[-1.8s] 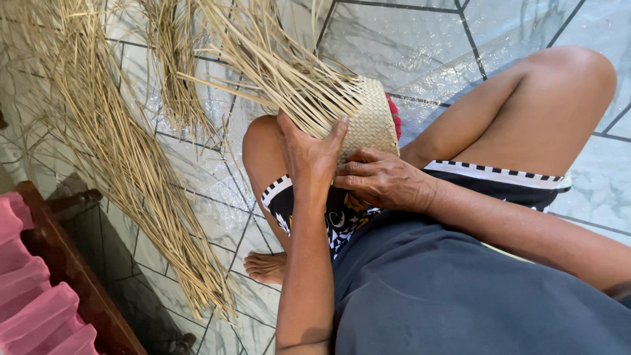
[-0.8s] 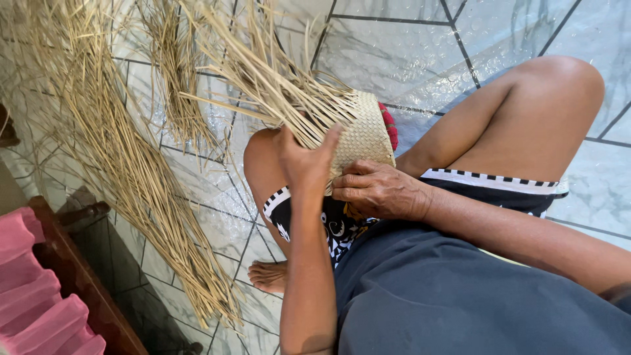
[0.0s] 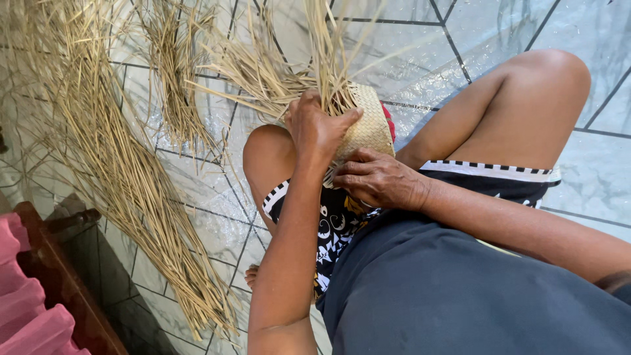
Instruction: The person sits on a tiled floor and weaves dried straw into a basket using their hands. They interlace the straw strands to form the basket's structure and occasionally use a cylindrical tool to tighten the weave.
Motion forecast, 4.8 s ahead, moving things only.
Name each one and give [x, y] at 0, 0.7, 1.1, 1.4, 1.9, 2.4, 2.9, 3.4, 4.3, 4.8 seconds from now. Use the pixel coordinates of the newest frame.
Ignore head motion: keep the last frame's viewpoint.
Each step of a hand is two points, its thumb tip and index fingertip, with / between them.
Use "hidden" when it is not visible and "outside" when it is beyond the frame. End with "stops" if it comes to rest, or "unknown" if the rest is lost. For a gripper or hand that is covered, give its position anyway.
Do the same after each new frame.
partly woven straw basket: [359, 128] [356, 128] [338, 139] [339, 147] [338, 150] [332, 146] [341, 147] stops
left hand: [357, 113]/[326, 98] [356, 87]/[343, 89] [421, 77]/[417, 39] [390, 48]/[408, 38] [325, 204]/[330, 85] [317, 150]/[310, 140] [314, 149]/[313, 141] [307, 146]/[320, 138] [323, 145]/[320, 136] [323, 149]/[322, 136]
right hand: [342, 184]/[331, 186] [342, 184]/[329, 187] [426, 76]/[415, 62] [398, 110]/[400, 86] [338, 147]/[319, 132] [336, 158]/[320, 144] [339, 153]/[330, 145] [325, 139]/[322, 128] [344, 164]/[336, 150] [340, 151]/[330, 132]

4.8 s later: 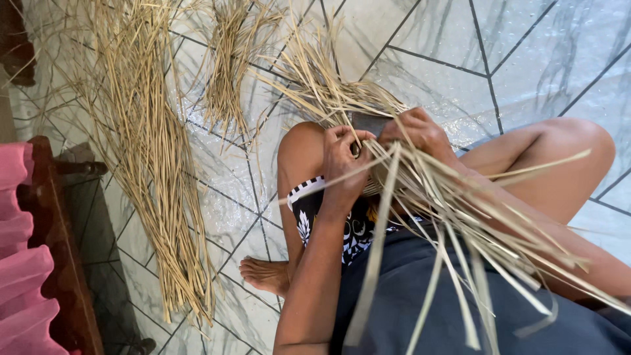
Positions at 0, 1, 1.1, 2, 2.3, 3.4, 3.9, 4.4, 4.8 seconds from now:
partly woven straw basket: [389, 158] [397, 155] [395, 154] [400, 153] [399, 154] [401, 153] stops
left hand: [369, 153]/[372, 141] [387, 144]/[379, 132] [388, 140]/[380, 133] [391, 143]/[385, 129] [386, 140]/[384, 135] [392, 133]/[385, 126] [394, 135]/[390, 125] [396, 131]/[390, 126] [398, 126]/[395, 122]
right hand: [387, 157]/[378, 141] [388, 143]/[382, 132] [385, 136]/[378, 124] [386, 131]/[384, 121] [399, 140]/[394, 128] [399, 128]/[396, 115] [406, 137]/[402, 123] [412, 142]/[412, 128] [414, 131]/[412, 116]

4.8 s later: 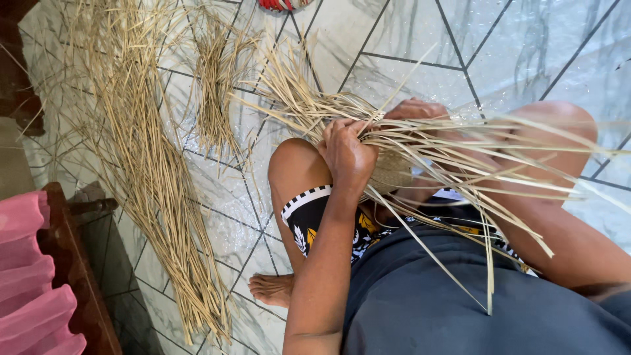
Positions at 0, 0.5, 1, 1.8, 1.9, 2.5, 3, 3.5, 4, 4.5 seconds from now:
partly woven straw basket: [385, 155] [387, 154] [384, 153] [373, 154] [373, 153] [370, 145] [371, 154] stops
left hand: [375, 132]/[372, 128] [372, 132]/[370, 127] [382, 139]/[380, 121] [285, 73]/[276, 77] [265, 73]/[234, 78] [418, 187]/[428, 167] [418, 186]/[424, 172] [418, 186]/[423, 172] [422, 190]/[427, 170] [429, 195]/[428, 168]
right hand: [388, 136]/[385, 122] [376, 128]/[374, 116] [414, 173]/[401, 157] [431, 225]/[423, 227] [453, 228]/[447, 239] [478, 167]/[475, 169] [390, 125]/[395, 128] [384, 121]/[393, 131] [387, 121]/[388, 121] [383, 124]/[384, 122]

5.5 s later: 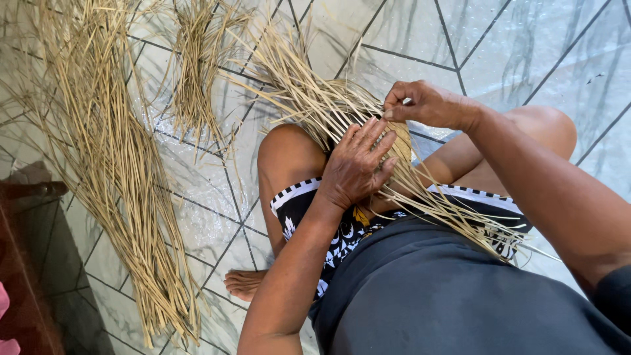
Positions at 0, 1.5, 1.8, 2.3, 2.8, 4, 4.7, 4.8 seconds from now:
partly woven straw basket: [375, 140] [363, 148] [364, 149] [365, 152] [366, 150] [364, 147] [358, 149] [358, 149]
left hand: [397, 158]/[397, 132] [335, 155]/[332, 156] [337, 156]/[333, 154] [339, 160]/[335, 158] [338, 157]/[337, 158] [300, 165]/[302, 164] [203, 178]/[204, 175] [203, 179]/[203, 175]
right hand: [386, 116]/[390, 117] [360, 140]/[354, 137] [353, 145]/[351, 143] [352, 144]/[350, 144] [356, 145]/[346, 147] [341, 150]/[353, 135] stops

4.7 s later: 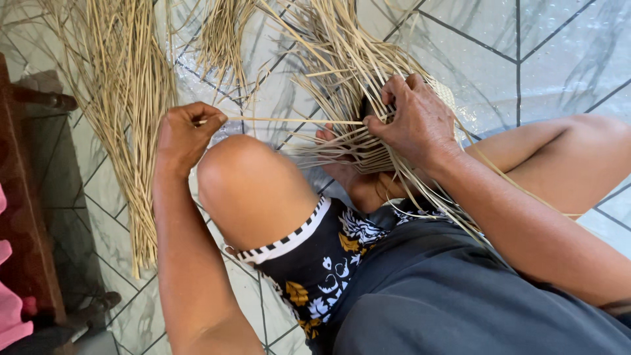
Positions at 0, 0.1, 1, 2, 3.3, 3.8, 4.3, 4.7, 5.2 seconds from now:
partly woven straw basket: [392, 123] [392, 123] [402, 116] [402, 120] [406, 120] [395, 126] [415, 116] [415, 112] [412, 109]
grey cylindrical tool with patterned handle: hidden hidden hidden hidden hidden hidden [594, 164] [470, 84] [456, 71]
left hand: [220, 120]/[221, 116] [220, 121]/[220, 117] [287, 151]/[283, 148] [373, 122]/[371, 115] [382, 149]/[348, 107] [351, 103]/[348, 96] [402, 92]/[394, 95] [400, 89]/[375, 95] [398, 87]/[382, 99]
right hand: [369, 119]/[389, 104] [369, 119]/[390, 104] [368, 119]/[391, 102] [396, 117]/[382, 104] unknown

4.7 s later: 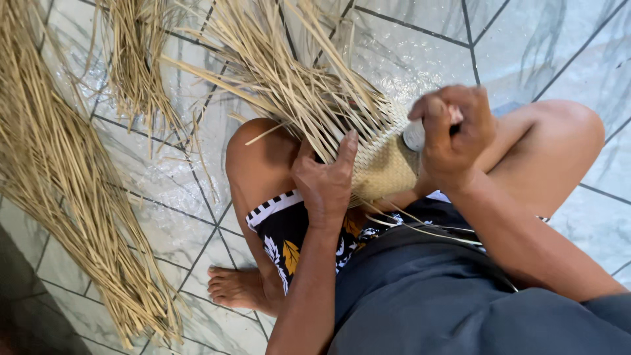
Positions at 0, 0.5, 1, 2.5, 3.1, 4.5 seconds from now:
partly woven straw basket: [375, 150] [371, 150] [369, 150] [370, 158] [372, 152] [364, 163]
grey cylindrical tool with patterned handle: [430, 127] [411, 106] [421, 110] [404, 134] [416, 175] [385, 142]
left hand: [352, 130]/[327, 136] [350, 130]/[335, 141] [349, 130]/[338, 155] [358, 133]/[318, 129] [357, 136]/[325, 128] [338, 121]/[304, 117]
right hand: [436, 92]/[436, 101] [426, 71]/[416, 90] [436, 69]/[433, 90] [408, 110]/[402, 125] [406, 145]/[402, 154] [383, 115]/[382, 134]

